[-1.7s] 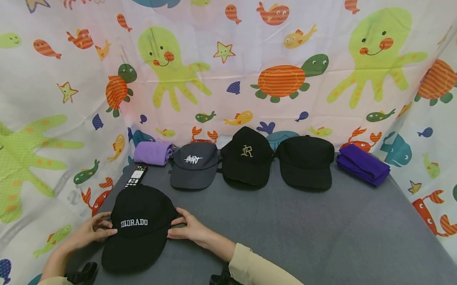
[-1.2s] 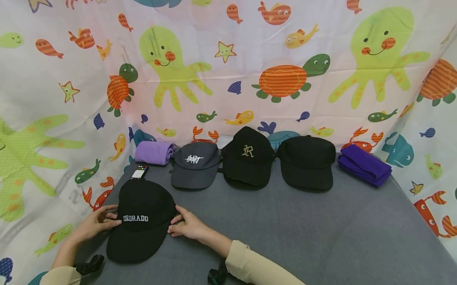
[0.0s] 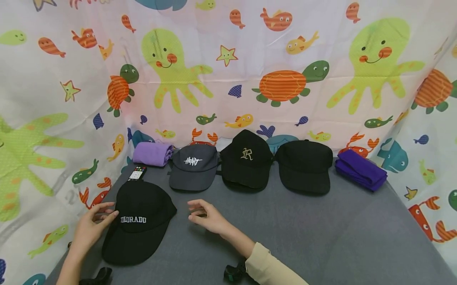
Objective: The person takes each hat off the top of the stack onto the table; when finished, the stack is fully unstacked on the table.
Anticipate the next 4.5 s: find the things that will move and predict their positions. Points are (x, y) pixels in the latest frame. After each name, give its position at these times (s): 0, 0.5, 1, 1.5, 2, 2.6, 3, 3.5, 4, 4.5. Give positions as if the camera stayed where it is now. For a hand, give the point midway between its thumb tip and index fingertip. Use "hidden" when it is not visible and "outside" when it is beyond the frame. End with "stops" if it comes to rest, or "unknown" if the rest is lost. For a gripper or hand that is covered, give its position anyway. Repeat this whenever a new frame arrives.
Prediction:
left hand: (121, 206) (132, 201) (155, 197) (189, 196) (216, 192) (232, 173) (236, 166) (236, 158) stops
right hand: (191, 209) (205, 203) (224, 195) (239, 191) (252, 186) (264, 177) (268, 170) (269, 165) stops

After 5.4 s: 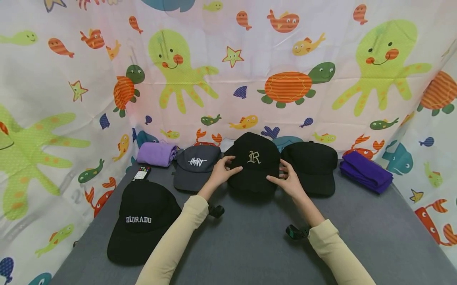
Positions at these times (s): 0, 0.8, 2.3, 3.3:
black cap with gold R: (253, 163) (260, 177) (279, 203) (316, 223)
left hand: (240, 162) (243, 172) (257, 192) (286, 210)
right hand: (276, 167) (285, 175) (306, 198) (344, 218)

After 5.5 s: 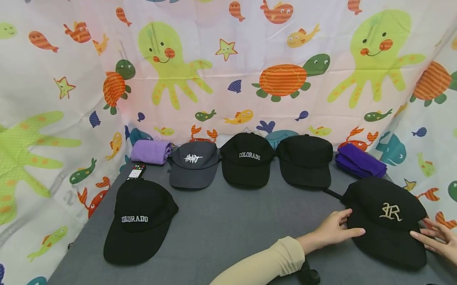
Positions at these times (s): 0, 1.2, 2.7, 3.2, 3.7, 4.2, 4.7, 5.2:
left hand: (356, 218) (355, 212) (298, 193) (272, 185) (254, 178) (241, 172) (235, 167) (235, 164)
right hand: (421, 221) (414, 198) (319, 180) (298, 179) (281, 176) (272, 173) (268, 167) (267, 164)

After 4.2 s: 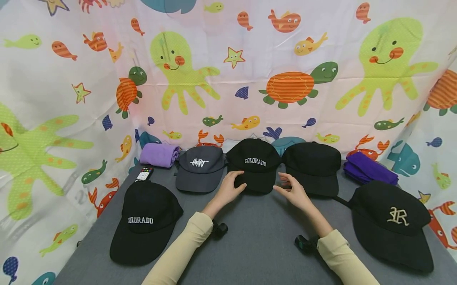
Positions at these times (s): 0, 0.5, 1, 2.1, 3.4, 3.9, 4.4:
black COLORADO cap: (253, 165) (253, 165) (253, 166) (253, 166) (255, 172) (255, 181) (253, 192)
left hand: (247, 177) (240, 172) (240, 168) (240, 168) (236, 169) (234, 173) (229, 180)
right hand: (277, 179) (274, 173) (273, 170) (273, 171) (281, 169) (282, 174) (281, 181)

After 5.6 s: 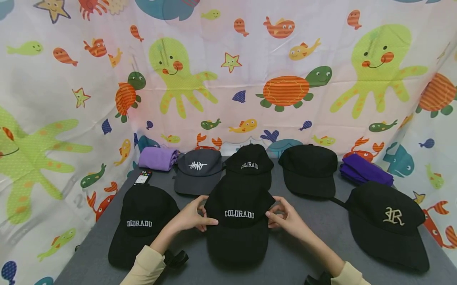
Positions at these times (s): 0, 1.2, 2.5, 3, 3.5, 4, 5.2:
black COLORADO cap: (239, 219) (211, 237) stops
left hand: (215, 206) (189, 221) (186, 214) (195, 195) (214, 182) (226, 169) (239, 168)
right hand: (269, 204) (244, 222) (242, 218) (252, 208) (260, 198) (268, 186) (270, 168)

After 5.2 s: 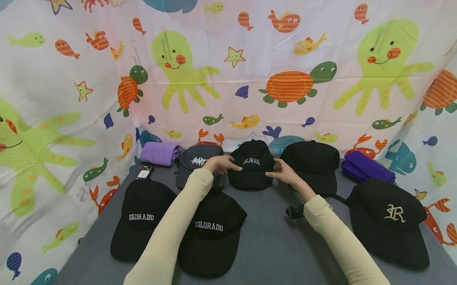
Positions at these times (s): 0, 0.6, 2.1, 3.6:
black COLORADO cap: (251, 165) (251, 165) (255, 164) (266, 171)
right hand: (272, 165) (272, 165) (279, 165) (294, 173)

